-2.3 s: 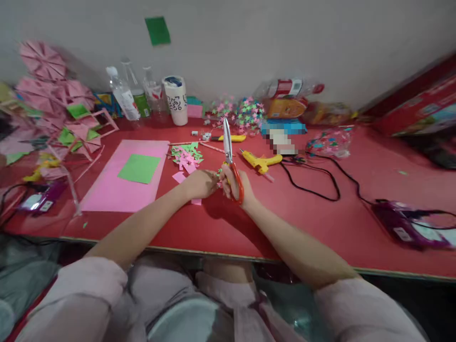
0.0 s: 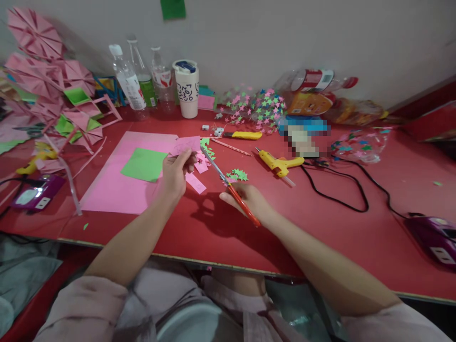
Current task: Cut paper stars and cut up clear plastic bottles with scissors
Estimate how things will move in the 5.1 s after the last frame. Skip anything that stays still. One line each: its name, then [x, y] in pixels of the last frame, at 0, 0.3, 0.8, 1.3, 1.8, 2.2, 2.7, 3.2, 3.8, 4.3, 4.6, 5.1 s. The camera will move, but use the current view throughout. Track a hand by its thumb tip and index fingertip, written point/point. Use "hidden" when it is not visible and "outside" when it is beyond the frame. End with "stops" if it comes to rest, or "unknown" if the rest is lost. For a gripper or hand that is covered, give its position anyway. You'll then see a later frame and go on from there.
small pink paper piece: [185, 145] [183, 144] [188, 146] [188, 147] [188, 147] [188, 147] [188, 147] [188, 147] [197, 145] [201, 147] [203, 149] [204, 151]
left hand: [190, 148]/[194, 155] [186, 146]/[192, 153] [193, 149]/[197, 159] [194, 150]/[197, 158] [194, 150]/[198, 157] [193, 150]/[197, 158] [193, 150]/[197, 157] [193, 150]/[197, 157] [195, 147]/[192, 154] [198, 148]/[195, 155] [203, 151]/[199, 158] [206, 154]/[200, 160]
right hand: [216, 195]/[233, 200] [215, 195]/[234, 202] [214, 197]/[232, 204] [215, 196]/[228, 206] [216, 193]/[227, 206] [214, 194]/[228, 205] [215, 194]/[228, 205] [215, 193]/[230, 204] [218, 190]/[226, 205] stops

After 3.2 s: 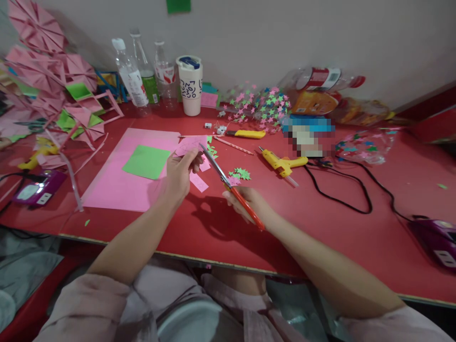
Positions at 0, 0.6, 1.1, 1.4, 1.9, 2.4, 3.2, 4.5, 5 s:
small pink paper piece: [192, 144] [201, 142] [205, 145] [208, 147] [208, 149] [207, 148] [198, 143] [188, 140] [187, 137]
left hand: [197, 148]/[200, 155] [199, 144]/[196, 152] [203, 146]/[199, 153] [207, 149]/[203, 157] [210, 152]/[204, 158] [210, 151]/[202, 158] [199, 148]/[199, 154] [197, 145]/[194, 155] [195, 143]/[193, 153]

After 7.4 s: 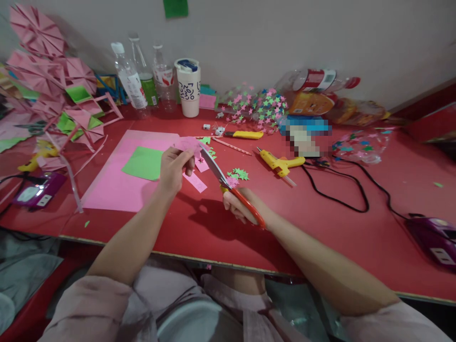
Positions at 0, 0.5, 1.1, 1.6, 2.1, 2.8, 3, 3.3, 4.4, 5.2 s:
small pink paper piece: [188, 145] [192, 151] [192, 152] [190, 150] [188, 137] [195, 135] [197, 136] stops
left hand: [193, 148]/[192, 158] [199, 151]/[199, 162] [202, 152]/[198, 164] [197, 151]/[196, 161] [188, 141]/[182, 154] [191, 146]/[190, 153] stops

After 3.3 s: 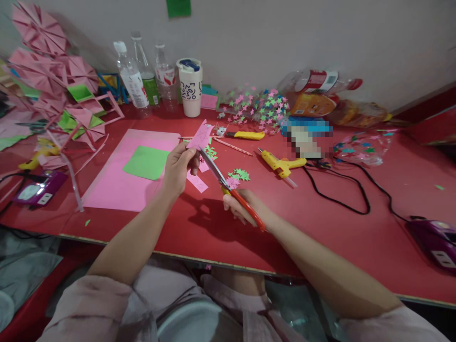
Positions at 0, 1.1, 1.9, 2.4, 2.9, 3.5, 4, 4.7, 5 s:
left hand: [195, 148]/[194, 155] [195, 148]/[194, 156] [193, 150]/[191, 154] [195, 151]/[195, 159] [200, 151]/[200, 161] [199, 152]/[198, 161] [195, 151]/[192, 159] [200, 154]/[197, 162] [202, 155]/[200, 158]

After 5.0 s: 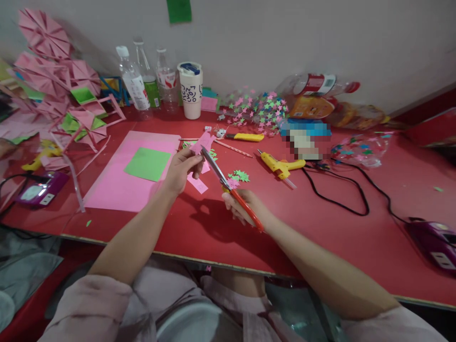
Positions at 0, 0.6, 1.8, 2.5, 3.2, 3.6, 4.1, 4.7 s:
left hand: [202, 157]/[200, 159] [195, 149]/[191, 158] [195, 149]/[193, 158] [192, 149]/[191, 159] [192, 149]/[190, 160] [192, 149]/[188, 156] [199, 149]/[196, 158] [200, 150]/[197, 159]

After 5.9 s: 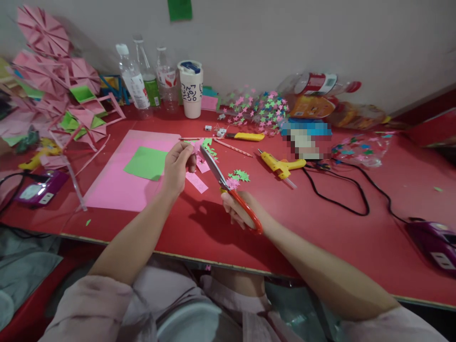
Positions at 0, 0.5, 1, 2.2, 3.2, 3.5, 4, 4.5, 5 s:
left hand: [193, 145]/[192, 154] [193, 145]/[191, 152] [195, 147]/[193, 154] [197, 150]/[194, 159] [196, 150]/[193, 156] [197, 151]/[194, 157] [196, 151]/[193, 157] [196, 151]/[193, 157] [198, 154]/[197, 160]

